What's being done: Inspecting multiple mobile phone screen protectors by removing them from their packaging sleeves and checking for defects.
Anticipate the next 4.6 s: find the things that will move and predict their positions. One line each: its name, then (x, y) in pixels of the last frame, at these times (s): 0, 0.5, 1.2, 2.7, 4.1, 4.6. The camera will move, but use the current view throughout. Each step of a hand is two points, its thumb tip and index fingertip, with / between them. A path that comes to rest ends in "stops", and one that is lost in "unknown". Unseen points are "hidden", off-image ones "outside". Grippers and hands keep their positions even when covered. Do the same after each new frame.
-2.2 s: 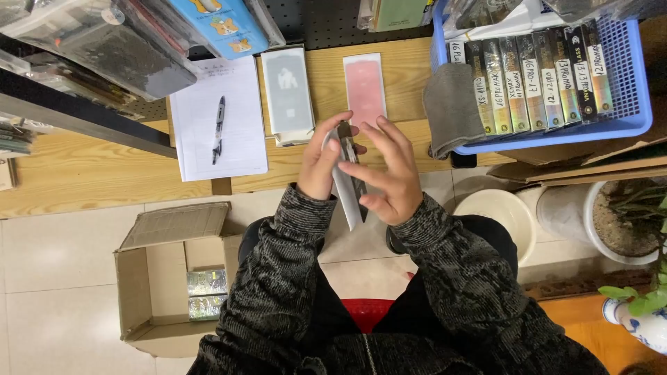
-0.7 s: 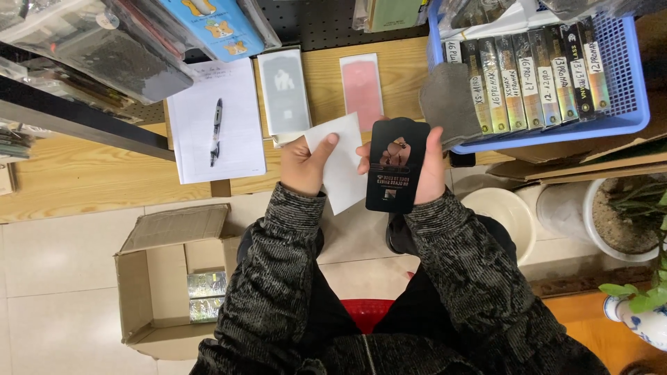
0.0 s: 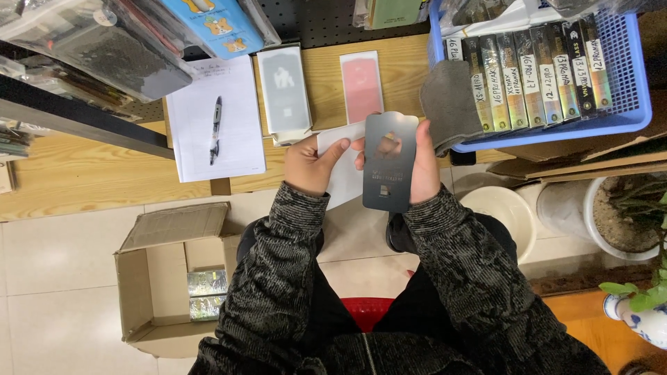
black screen protector: (389, 162) (387, 166) (432, 125) (360, 180) (378, 170) (370, 187)
white translucent sleeve: (342, 167) (342, 167) (351, 145) (360, 174) (378, 167) (370, 183)
left hand: (347, 142)/(339, 138) (352, 142)/(344, 139) (351, 143)/(346, 145) (374, 148)/(366, 144) (372, 153)/(367, 159) (366, 146)/(366, 163)
right hand: (431, 118)/(365, 133) (434, 132)/(369, 124) (493, 117)/(477, 85) (370, 154)/(369, 133) (384, 135)/(379, 160) (381, 138)/(381, 156)

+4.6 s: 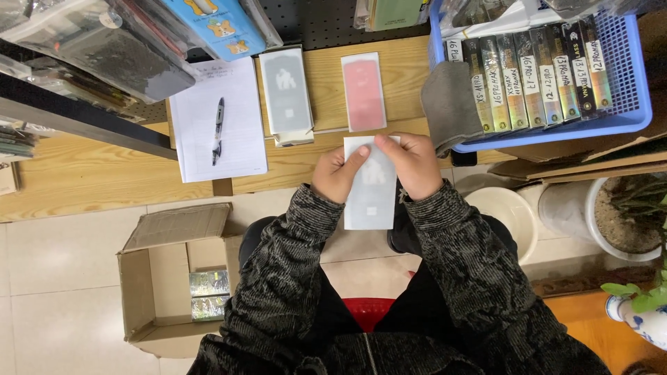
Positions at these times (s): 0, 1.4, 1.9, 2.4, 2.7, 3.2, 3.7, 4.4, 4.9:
black screen protector: (371, 185) (334, 118) (282, 93) stops
white translucent sleeve: (371, 182) (334, 117) (282, 91) stops
orange screen protector: (364, 93) (364, 93) (364, 93) (364, 93) (364, 93) (367, 105) (316, 159) (340, 160) (335, 160)
white translucent sleeve: (364, 92) (364, 92) (364, 92) (364, 92) (364, 92) (367, 104) (315, 157) (340, 166) (336, 170)
left hand: (367, 145)/(367, 162) (330, 136)/(294, 98) (288, 113)/(274, 96) (298, 113)/(280, 97) (308, 116)/(290, 94) (360, 165)/(350, 155) (287, 133)/(330, 117) (358, 153)/(365, 156) (313, 142)/(361, 148)
right hand: (382, 138)/(382, 155) (353, 154)/(352, 172) (345, 182)/(347, 182) (352, 148)/(358, 151) (367, 118)/(370, 134) (373, 128)/(376, 138) (342, 187)/(344, 193) (342, 192)/(341, 191) (339, 209)/(340, 205)

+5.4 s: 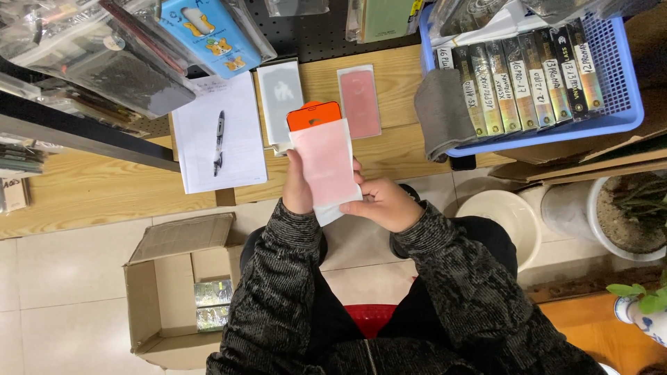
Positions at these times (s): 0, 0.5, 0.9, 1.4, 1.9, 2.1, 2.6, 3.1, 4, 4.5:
orange screen protector: (323, 153) (384, 195) (403, 199) (449, 152) (382, 197) (374, 201) (354, 189) (330, 177) (346, 187) (325, 178)
white translucent sleeve: (327, 172) (381, 216) (393, 231) (395, 242) (376, 225) (372, 214) (352, 195) (327, 183) (345, 194) (324, 183)
left hand: (287, 152)/(353, 151) (350, 174)/(411, 198) (379, 199)/(413, 215) (385, 207)/(429, 234) (353, 174)/(412, 186) (345, 169)/(405, 179) (329, 159)/(377, 155) (297, 148)/(347, 141) (325, 158)/(372, 157) (294, 148)/(345, 141)
right hand: (340, 207)/(343, 206) (422, 154)/(373, 123) (468, 136)/(405, 111) (513, 108)/(463, 92) (411, 147)/(372, 141) (408, 153)/(376, 131) (377, 189)/(362, 138) (343, 230)/(325, 187) (365, 193)/(362, 136) (333, 250)/(312, 205)

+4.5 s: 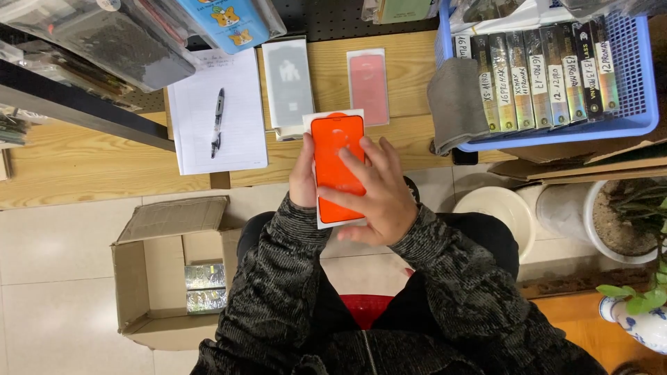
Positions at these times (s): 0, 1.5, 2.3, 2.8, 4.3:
orange screen protector: (341, 169) (333, 162) (369, 190) (357, 179) (304, 147)
white translucent sleeve: (338, 174) (331, 167) (364, 192) (355, 184) (306, 153)
left hand: (301, 134)/(355, 129) (297, 132)/(352, 127) (349, 148)/(396, 160) (326, 146)/(378, 145) (261, 128)/(288, 97)
right hand: (338, 243)/(318, 196) (337, 262)/(308, 215) (379, 195)/(369, 140) (383, 187)/(385, 122) (364, 241)/(336, 191)

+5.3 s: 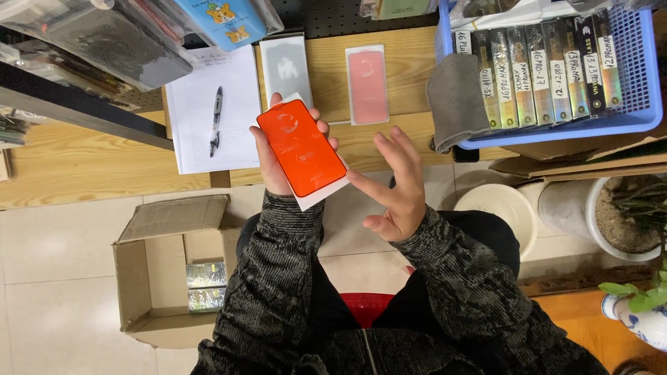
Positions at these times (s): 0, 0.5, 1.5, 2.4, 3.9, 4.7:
orange screen protector: (301, 148) (317, 151) (371, 183) (403, 169) (399, 173) (397, 170)
white translucent sleeve: (304, 155) (307, 162) (357, 178) (342, 159) stops
left hand: (251, 129)/(281, 95) (273, 128)/(292, 97) (388, 192)/(373, 125) (355, 153)/(335, 108) (365, 151)/(359, 123) (364, 147)/(358, 126)
right hand: (367, 228)/(347, 177) (352, 251)/(327, 206) (386, 190)/(367, 150) (440, 132)/(398, 106) (440, 140)/(394, 114) (436, 132)/(392, 110)

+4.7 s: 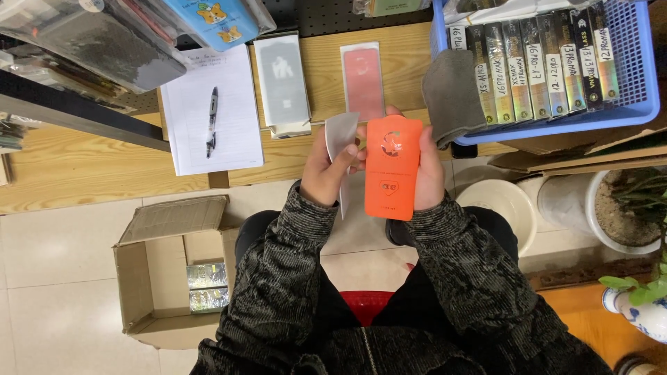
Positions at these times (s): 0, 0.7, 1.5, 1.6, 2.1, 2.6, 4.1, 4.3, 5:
orange screen protector: (392, 168) (393, 170) (390, 168) (383, 165) (348, 154) (341, 160) stops
white translucent sleeve: (342, 157) (342, 157) (335, 153) (340, 155) (334, 179) (337, 182) stops
left hand: (359, 145)/(353, 124) (357, 146)/(352, 128) (352, 146)/(336, 113) (357, 151)/(341, 112) (325, 158)/(361, 124) (310, 153)/(361, 133) (316, 148)/(360, 132) (316, 152)/(359, 134) (318, 156)/(362, 141)
right hand: (430, 128)/(386, 108) (431, 136)/(385, 110) (422, 146)/(394, 111) (415, 148)/(397, 107) (402, 147)/(400, 105) (386, 155)/(368, 126) (385, 148)/(357, 128) (384, 148)/(356, 129) (385, 156)/(361, 134)

